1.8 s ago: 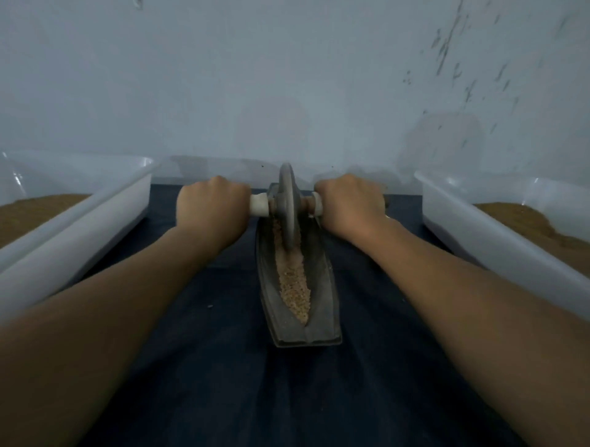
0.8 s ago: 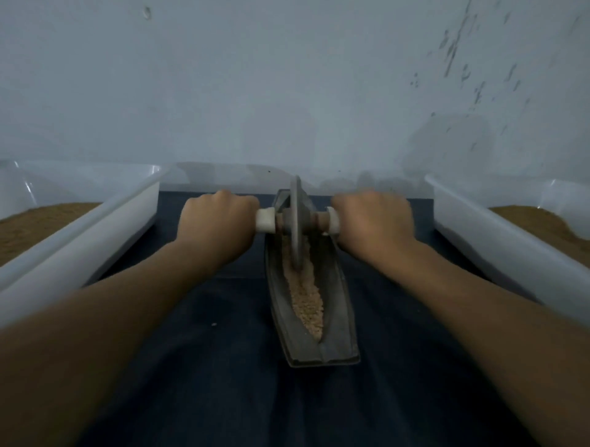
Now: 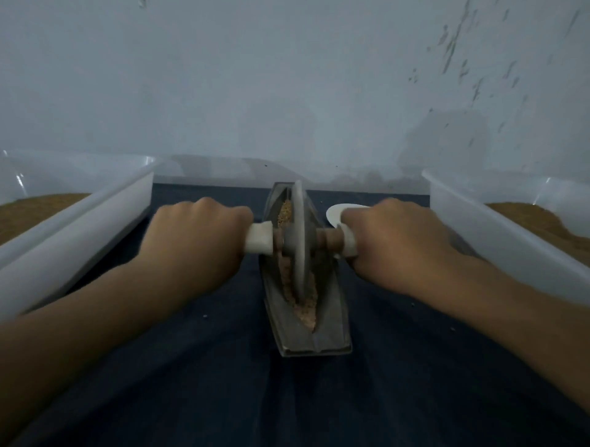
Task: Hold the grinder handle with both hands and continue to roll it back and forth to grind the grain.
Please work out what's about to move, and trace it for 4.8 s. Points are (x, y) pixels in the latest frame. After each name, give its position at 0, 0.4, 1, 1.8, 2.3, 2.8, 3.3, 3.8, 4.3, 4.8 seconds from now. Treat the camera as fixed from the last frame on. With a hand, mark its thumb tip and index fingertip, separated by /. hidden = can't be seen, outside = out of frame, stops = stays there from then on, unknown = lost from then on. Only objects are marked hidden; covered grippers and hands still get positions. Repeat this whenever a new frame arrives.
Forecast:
metal grinding wheel with wooden handle: (301, 240) (296, 211) (291, 227) (297, 225) (299, 238) (307, 237) (301, 246) (302, 241) (306, 245) (300, 240)
left hand: (229, 240)/(228, 236) (242, 209)/(240, 205) (242, 232)/(240, 227) (244, 226)/(239, 223) (240, 234)/(236, 230) (234, 236)/(235, 229) (232, 249)/(230, 240) (227, 248)/(230, 233) (237, 239)/(234, 232) (232, 245)/(234, 234)
right hand: (355, 250)/(362, 240) (338, 218)/(338, 213) (343, 230)/(344, 223) (335, 228)/(342, 222) (346, 229)/(350, 226) (354, 245)/(357, 234) (359, 235)/(358, 231) (353, 237)/(356, 232) (358, 242)/(363, 233) (354, 249)/(361, 237)

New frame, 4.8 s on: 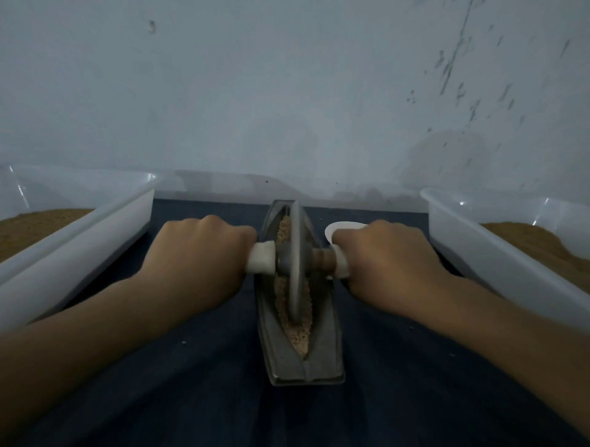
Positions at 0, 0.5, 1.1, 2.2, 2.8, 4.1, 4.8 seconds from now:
metal grinding wheel with wooden handle: (296, 260) (292, 256) (300, 267) (288, 253) (286, 229) (287, 247) (293, 256)
left hand: (228, 263)/(230, 253) (234, 262)/(231, 255) (229, 264)/(223, 255) (233, 256)/(228, 253) (241, 232)/(238, 233) (233, 254)/(230, 251) (236, 256)/(232, 254)
right hand: (351, 270)/(358, 258) (349, 267)/(353, 255) (349, 262)/(354, 254) (339, 258)/(344, 252) (334, 230)/(331, 225) (343, 250)/(347, 246) (348, 255)/(350, 252)

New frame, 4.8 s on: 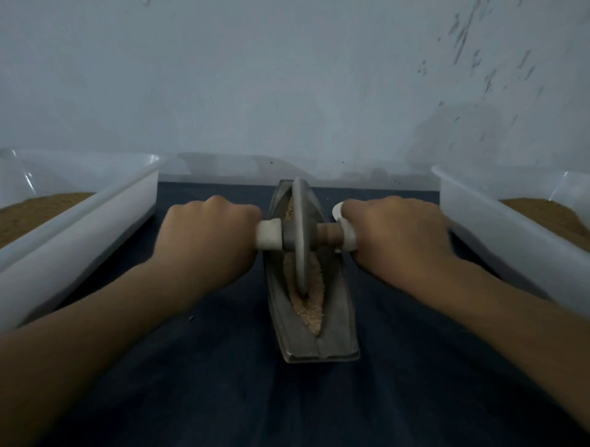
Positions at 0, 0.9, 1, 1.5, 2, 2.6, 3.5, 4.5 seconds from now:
metal grinding wheel with wooden handle: (301, 235) (299, 237) (310, 255) (300, 248) (306, 247) (310, 249) (300, 236) (300, 217)
left hand: (244, 236)/(240, 234) (244, 246)/(240, 239) (234, 265)/(227, 253) (237, 251)/(229, 247) (236, 253)/(236, 245) (227, 250)/(222, 240) (235, 247)/(235, 235) (248, 223)/(244, 217)
right hand: (358, 234)/(361, 231) (365, 245)/(369, 232) (379, 259)/(392, 242) (366, 258)/(374, 242) (365, 255)/(380, 243) (367, 252)/(377, 239) (353, 239)/(364, 232) (348, 232)/(355, 224)

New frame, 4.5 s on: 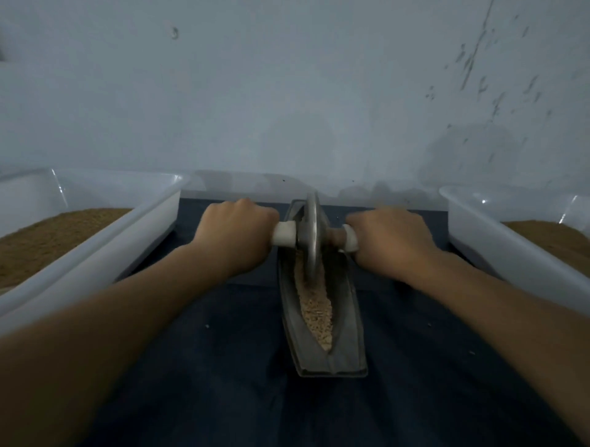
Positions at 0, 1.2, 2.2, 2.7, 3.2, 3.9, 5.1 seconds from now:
metal grinding wheel with wooden handle: (313, 236) (324, 265) (320, 261) (316, 257) (322, 243) (316, 252) (312, 227)
left hand: (263, 240)/(260, 234) (250, 256)/(250, 245) (249, 266)/(250, 252) (259, 259)/(254, 249) (263, 245)/(262, 236) (252, 253)/(254, 246) (268, 224)/(264, 223)
right hand: (358, 250)/(364, 244) (373, 269)/(386, 256) (377, 267)/(391, 256) (379, 271)/(388, 259) (365, 257)/(382, 254) (374, 265)/(376, 254) (345, 233)/(353, 229)

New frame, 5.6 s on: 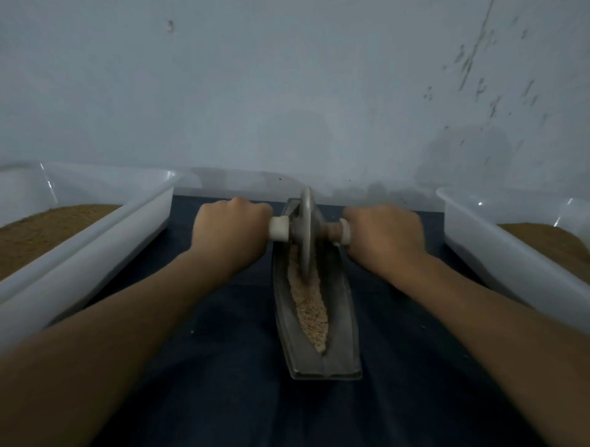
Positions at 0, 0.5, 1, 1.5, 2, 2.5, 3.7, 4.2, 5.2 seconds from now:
metal grinding wheel with wooden handle: (307, 231) (309, 232) (307, 241) (311, 241) (309, 255) (317, 256) (303, 224) (304, 224) (307, 234)
left hand: (256, 229)/(256, 228) (260, 225)/(257, 226) (254, 234)/(254, 234) (253, 240)/(254, 235) (251, 249)/(249, 248) (248, 262)/(251, 249) (259, 227)/(256, 228) (256, 225)/(255, 223) (256, 229)/(255, 228)
right hand: (348, 238)/(352, 233) (352, 242)/(355, 243) (349, 242)/(357, 242) (353, 249)/(362, 247) (359, 254)/(366, 250) (364, 267)/(370, 257) (341, 226)/(342, 223) (343, 231)/(346, 229) (351, 240)/(352, 234)

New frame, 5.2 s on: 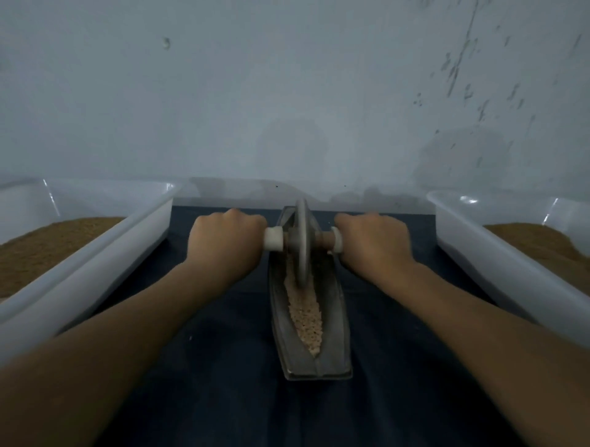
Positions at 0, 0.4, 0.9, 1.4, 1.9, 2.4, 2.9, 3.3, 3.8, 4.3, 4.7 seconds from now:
metal grinding wheel with wooden handle: (302, 241) (303, 268) (301, 268) (304, 273) (308, 272) (310, 271) (311, 273) (303, 243) (295, 237) (303, 235) (304, 245)
left hand: (254, 237)/(252, 236) (240, 273)/(238, 266) (235, 282)/(235, 267) (236, 285)/(235, 270) (235, 274)/(236, 263) (246, 269)/(241, 261) (242, 272)/(238, 265) (256, 238)/(254, 235) (253, 241)/(250, 240) (260, 230)/(261, 226) (254, 243)/(253, 241)
right hand: (345, 245)/(346, 239) (357, 265)/(360, 257) (361, 271)/(367, 256) (360, 270)/(366, 261) (367, 278)/(375, 266) (368, 283)/(376, 269) (365, 283)/(380, 268) (347, 251)/(349, 246) (347, 242)/(344, 237) (343, 243)/(347, 239) (348, 253)/(352, 245)

